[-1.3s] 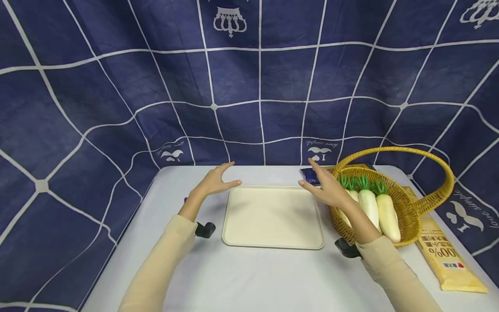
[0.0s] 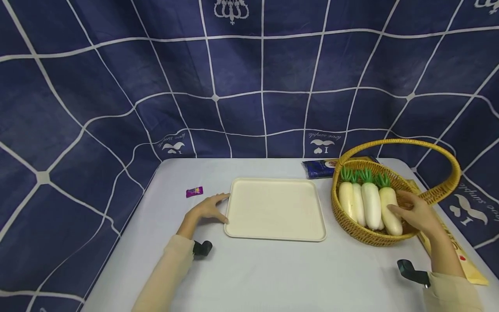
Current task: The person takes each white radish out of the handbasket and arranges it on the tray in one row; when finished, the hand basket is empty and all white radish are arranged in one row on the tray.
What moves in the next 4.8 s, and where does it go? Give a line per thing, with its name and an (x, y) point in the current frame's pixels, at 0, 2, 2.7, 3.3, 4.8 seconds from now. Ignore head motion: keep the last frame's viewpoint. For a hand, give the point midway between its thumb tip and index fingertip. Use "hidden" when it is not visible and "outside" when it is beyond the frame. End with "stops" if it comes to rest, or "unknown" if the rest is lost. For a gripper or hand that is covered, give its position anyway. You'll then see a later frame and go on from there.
cream-white radish with green leaves: (390, 210) hidden (374, 218) (337, 222) (264, 200)

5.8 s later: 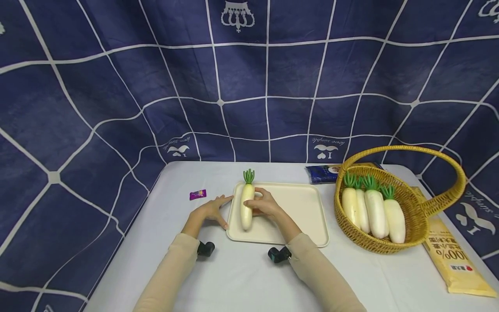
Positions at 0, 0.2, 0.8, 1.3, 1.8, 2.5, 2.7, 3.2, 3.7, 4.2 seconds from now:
right hand: (245, 198) (245, 198) (244, 200) (245, 200) (246, 201) (247, 203) (250, 203) (265, 206) (288, 214) (319, 214)

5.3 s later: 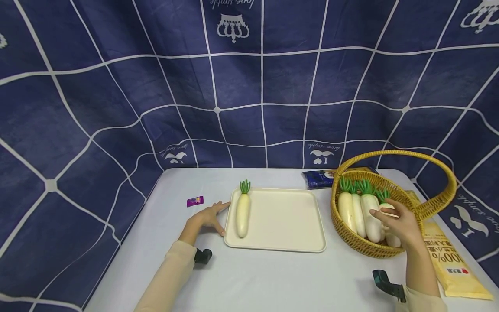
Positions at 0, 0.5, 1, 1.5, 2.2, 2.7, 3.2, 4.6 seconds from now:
white radish with green leaves: (372, 218) (372, 217) (370, 217) (370, 216) (374, 210) (377, 211) (372, 222) (331, 229)
right hand: (381, 208) (377, 209) (375, 210) (377, 208) (381, 203) (384, 206) (378, 216) (334, 223)

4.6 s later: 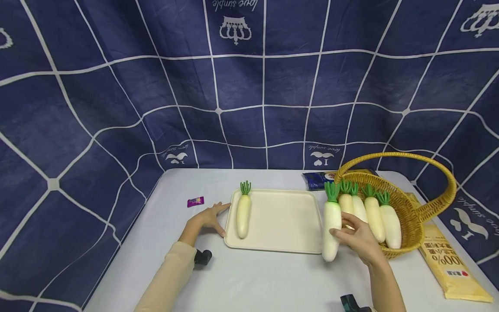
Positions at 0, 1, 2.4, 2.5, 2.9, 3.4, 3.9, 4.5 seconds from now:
white radish with green leaves: (331, 230) (294, 215) (260, 216) (259, 216) (256, 217) stops
right hand: (334, 224) (294, 209) (259, 212) (258, 212) (256, 213) (254, 216) (256, 214) (268, 215)

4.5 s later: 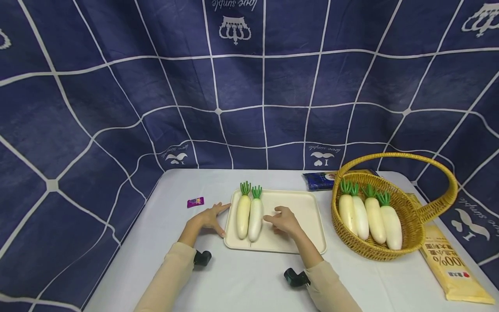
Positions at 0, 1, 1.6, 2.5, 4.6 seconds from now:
right hand: (268, 216) (309, 218) (350, 214) (389, 215) unknown

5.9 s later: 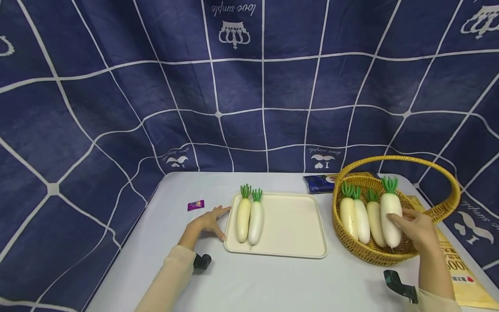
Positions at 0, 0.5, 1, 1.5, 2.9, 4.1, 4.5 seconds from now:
white radish with green leaves: (391, 219) (381, 219) (366, 221) (354, 222) (314, 223) (282, 219) (277, 221)
right hand: (399, 215) (389, 215) (374, 217) (359, 217) (316, 216) (282, 215) (277, 217)

